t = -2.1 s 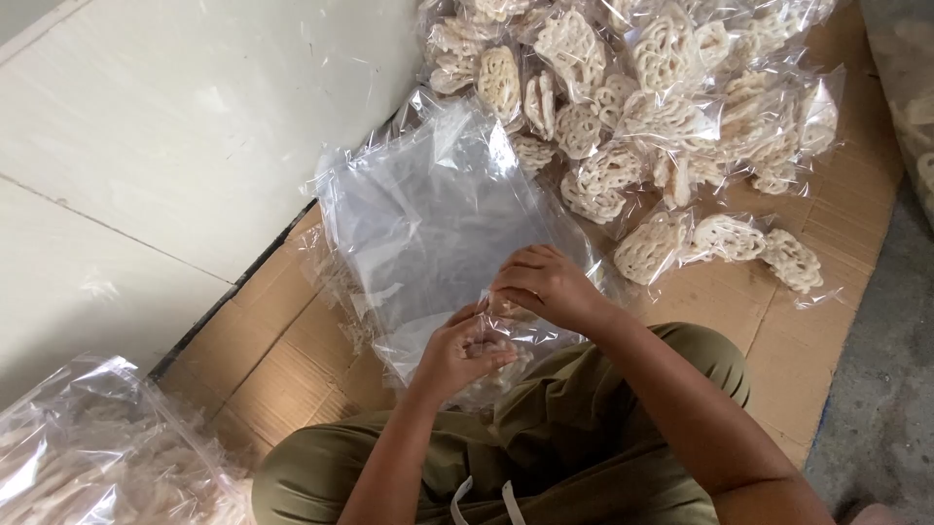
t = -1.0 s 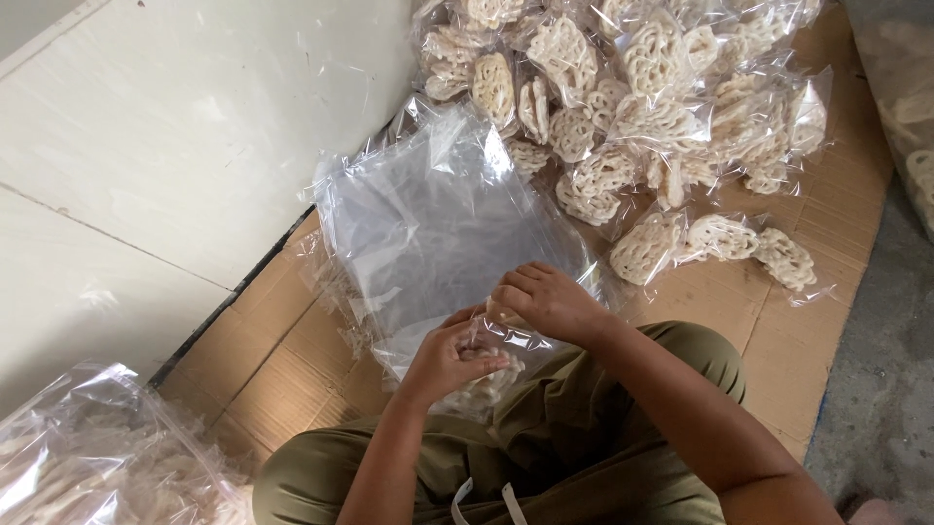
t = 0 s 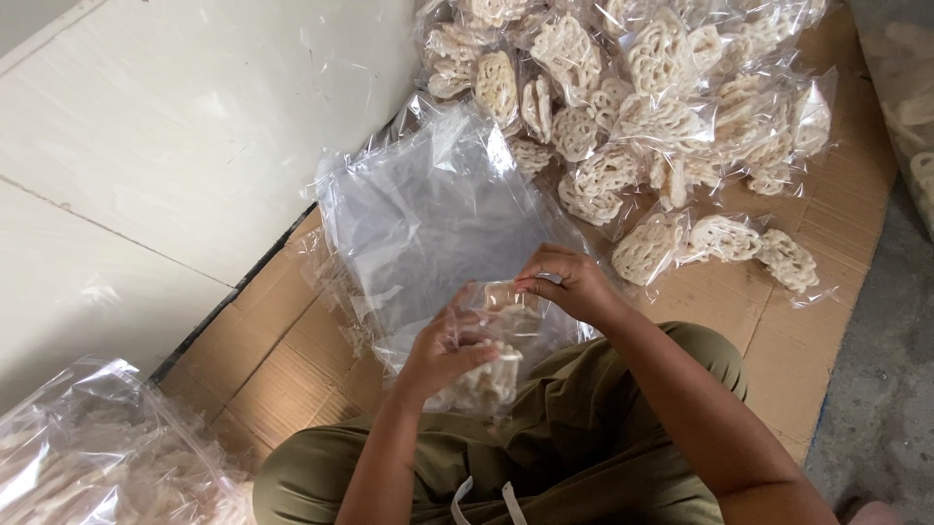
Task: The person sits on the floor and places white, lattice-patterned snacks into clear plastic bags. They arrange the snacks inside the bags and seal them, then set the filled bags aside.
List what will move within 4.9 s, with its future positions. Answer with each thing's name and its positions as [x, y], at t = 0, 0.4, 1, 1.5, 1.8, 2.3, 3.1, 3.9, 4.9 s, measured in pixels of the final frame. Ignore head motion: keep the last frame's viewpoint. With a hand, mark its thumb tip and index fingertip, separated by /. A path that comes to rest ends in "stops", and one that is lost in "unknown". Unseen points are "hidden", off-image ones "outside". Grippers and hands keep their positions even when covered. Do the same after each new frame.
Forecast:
clear-wrapped bundle of white lattice snacks: [489, 354] [481, 350] [478, 351] [485, 326] [485, 357] [482, 347] [473, 331] [489, 304] [497, 341]
left hand: [491, 353]/[469, 288] [481, 323]/[463, 294] [462, 314]/[462, 308] [486, 330]/[473, 307] [504, 350]/[498, 330] [505, 336]/[494, 319] [459, 308]/[449, 299] [415, 289]/[377, 261] [477, 332]/[471, 300]
right hand: [517, 287]/[518, 284] [509, 297]/[514, 293] [509, 293]/[511, 292] [523, 267]/[524, 266] [517, 274]/[512, 286] [502, 310]/[503, 306] [488, 319]/[496, 267] [517, 283]/[517, 274] [510, 278]/[476, 285]

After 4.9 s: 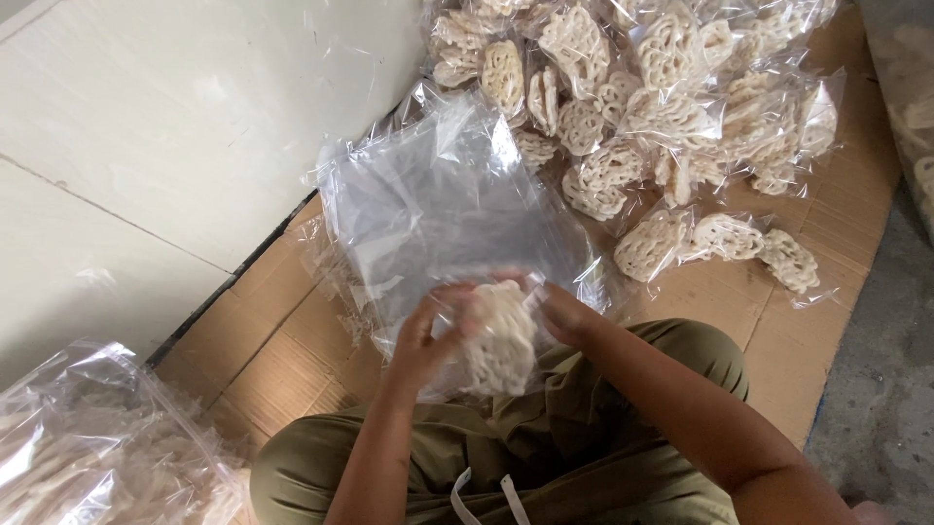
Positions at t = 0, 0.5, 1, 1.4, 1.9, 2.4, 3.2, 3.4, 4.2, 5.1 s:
clear-wrapped bundle of white lattice snacks: [498, 335] [475, 320] [473, 335] [474, 334] [467, 330] [607, 192] [481, 348] [491, 334] [486, 275] [480, 258]
large clear plastic bag: [445, 226] [445, 226] [445, 226] [445, 226] [445, 226] [445, 226] [449, 255] [442, 259] [439, 247] [431, 257]
left hand: [479, 325]/[473, 293] [429, 287]/[429, 268] [420, 289]/[422, 276] [449, 296]/[436, 277] [418, 286]/[420, 279] [466, 368]/[494, 321] [416, 293]/[419, 281] [404, 282]/[404, 269] [524, 326]/[517, 297] [443, 302]/[437, 286]
right hand: [511, 272]/[477, 279] [484, 354]/[478, 262] [479, 376]/[474, 278] [481, 378]/[476, 283] [475, 370]/[471, 273] [605, 214]/[618, 192] [510, 390]/[475, 302] [517, 369]/[482, 295] [495, 304]/[511, 254] [477, 287]/[482, 232]

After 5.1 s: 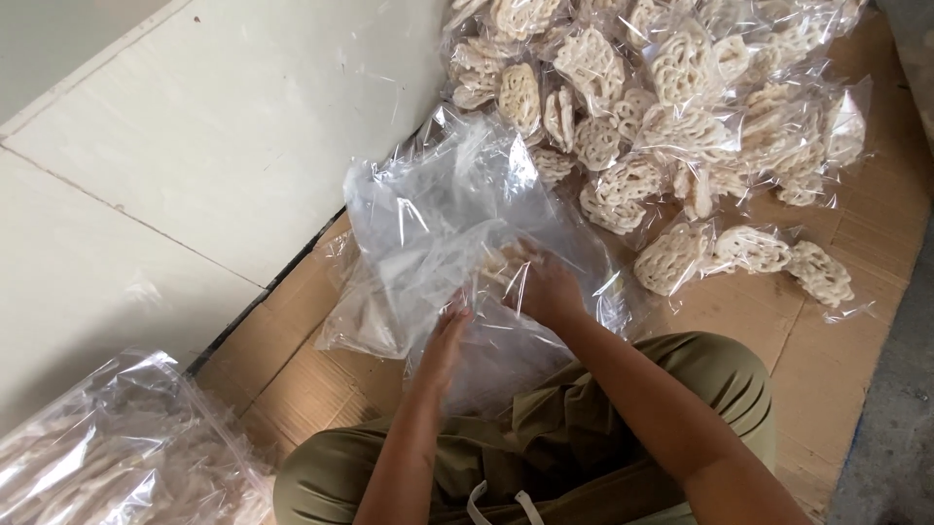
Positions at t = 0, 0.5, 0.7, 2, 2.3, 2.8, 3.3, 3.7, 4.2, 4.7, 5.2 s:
clear-wrapped bundle of white lattice snacks: [501, 271] [506, 273] [500, 281] [511, 242] [513, 215] [499, 264] [474, 237] [467, 184] [460, 277] stops
large clear plastic bag: [452, 270] [465, 272] [466, 270] [478, 263] [478, 258] [476, 276] [465, 263] [452, 227] [479, 279] [456, 301] [462, 306]
left hand: [464, 313]/[459, 298] [450, 321]/[420, 323] [481, 316]/[442, 286] [491, 322]/[499, 327] [466, 318]/[482, 325] [458, 342]/[466, 339] [498, 352]/[518, 352] [439, 332]/[477, 330] [424, 298]/[445, 305] [435, 315]/[465, 313] [427, 312]/[448, 313]
right hand: [498, 299]/[502, 246] [507, 309]/[526, 250] [510, 314]/[510, 263] [513, 268]/[538, 218] [507, 238]/[529, 196] [500, 277]/[515, 234] [505, 241]/[509, 246] [488, 216]/[510, 187] [482, 306]/[488, 268] [481, 299]/[478, 276] [508, 283]/[494, 268]

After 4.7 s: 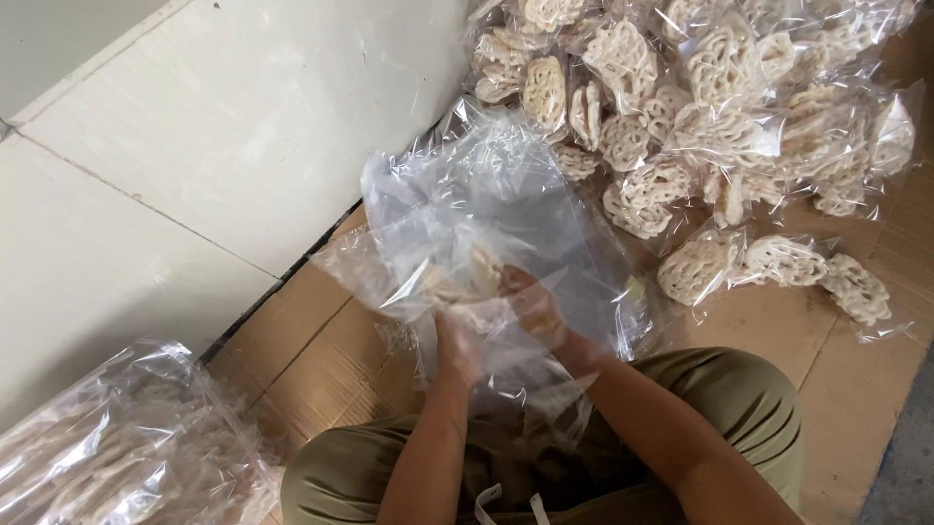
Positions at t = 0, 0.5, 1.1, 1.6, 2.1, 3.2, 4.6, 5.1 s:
clear-wrapped bundle of white lattice snacks: [464, 277] [466, 277] [472, 271] [490, 272] [484, 276] [471, 268] [464, 261] [451, 231]
large clear plastic bag: [466, 303] [472, 309] [472, 312] [494, 310] [477, 301] [482, 314] [497, 328] [500, 333]
left hand: [444, 316]/[474, 315] [436, 313]/[457, 314] [446, 311]/[470, 311] [457, 313]/[465, 317] [624, 375]/[625, 333] [475, 358]/[429, 365] [399, 244]/[394, 245] [398, 233]/[403, 235]
right hand: [492, 301]/[489, 277] [519, 285]/[505, 269] [483, 319]/[479, 286] [513, 286]/[515, 270] [491, 295]/[488, 279] [489, 266]/[489, 256] [507, 266]/[502, 253] [480, 282]/[472, 272]

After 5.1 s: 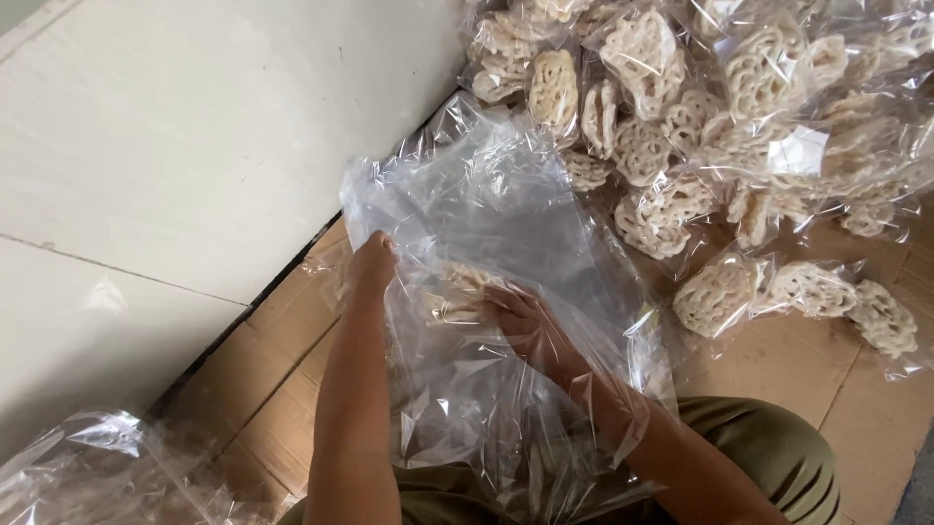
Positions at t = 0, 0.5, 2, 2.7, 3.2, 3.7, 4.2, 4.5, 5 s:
clear-wrapped bundle of white lattice snacks: [463, 295] [462, 297] [459, 305] [464, 293] [459, 286] [459, 286] [469, 273] [466, 270] [445, 296]
large clear plastic bag: [505, 367] [504, 372] [488, 370] [495, 361] [495, 360] [493, 351] [483, 342] [489, 344] [494, 365]
left hand: [388, 247]/[394, 248] [382, 251]/[389, 252] [377, 306]/[374, 304] [394, 279]/[386, 292] [397, 279]/[386, 283] [401, 267]/[376, 260] [462, 385]/[451, 409] [455, 380]/[424, 392] [484, 379]/[480, 387]
right hand: [486, 320]/[476, 307] [478, 315]/[472, 292] [503, 315]/[504, 285] [546, 292]/[533, 276] [523, 309]/[516, 298] [505, 310]/[493, 284] [507, 293]/[494, 287] [508, 289]/[497, 288] [484, 310]/[481, 298]

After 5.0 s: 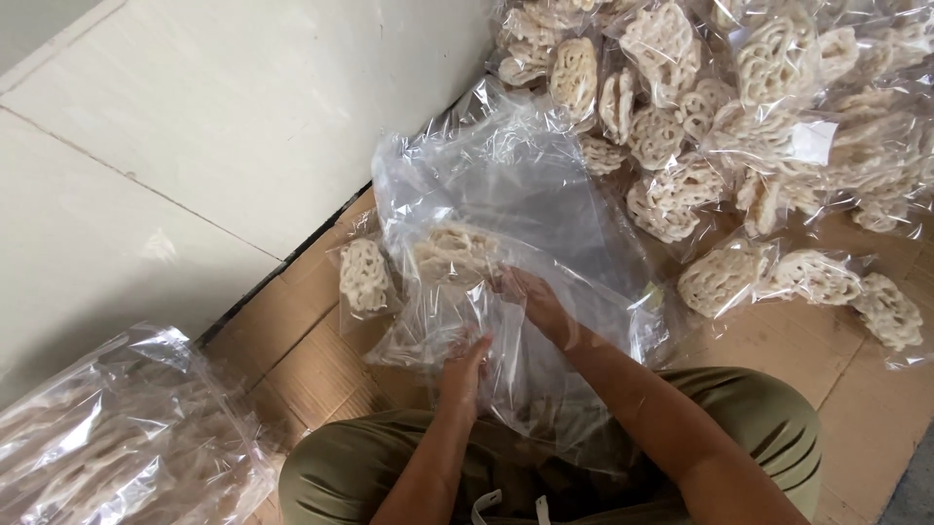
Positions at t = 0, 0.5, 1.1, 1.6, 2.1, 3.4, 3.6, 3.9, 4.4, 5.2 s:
clear-wrapped bundle of white lattice snacks: [457, 254] [464, 260] [476, 262] [512, 242] [511, 242] [504, 234] [501, 247] [489, 253] [487, 261] [508, 242]
large clear plastic bag: [499, 328] [502, 327] [511, 327] [525, 324] [524, 310] [515, 317] [512, 312] [509, 320] [521, 326] [525, 321]
left hand: [489, 337]/[485, 348] [485, 360]/[478, 347] [492, 352]/[483, 351] [448, 320]/[436, 320] [440, 324]/[392, 312] [452, 341]/[436, 340] [466, 338]/[453, 326] [459, 336]/[449, 325] [470, 336]/[469, 338] [456, 341]/[438, 327]
right hand: [494, 277]/[492, 268] [505, 295]/[517, 254] [506, 287]/[519, 280] [535, 282]/[542, 268] [551, 275]/[544, 277] [532, 264]/[534, 265] [533, 271]/[549, 252] [513, 280]/[521, 278] [489, 284]/[491, 273] [508, 281]/[492, 272]

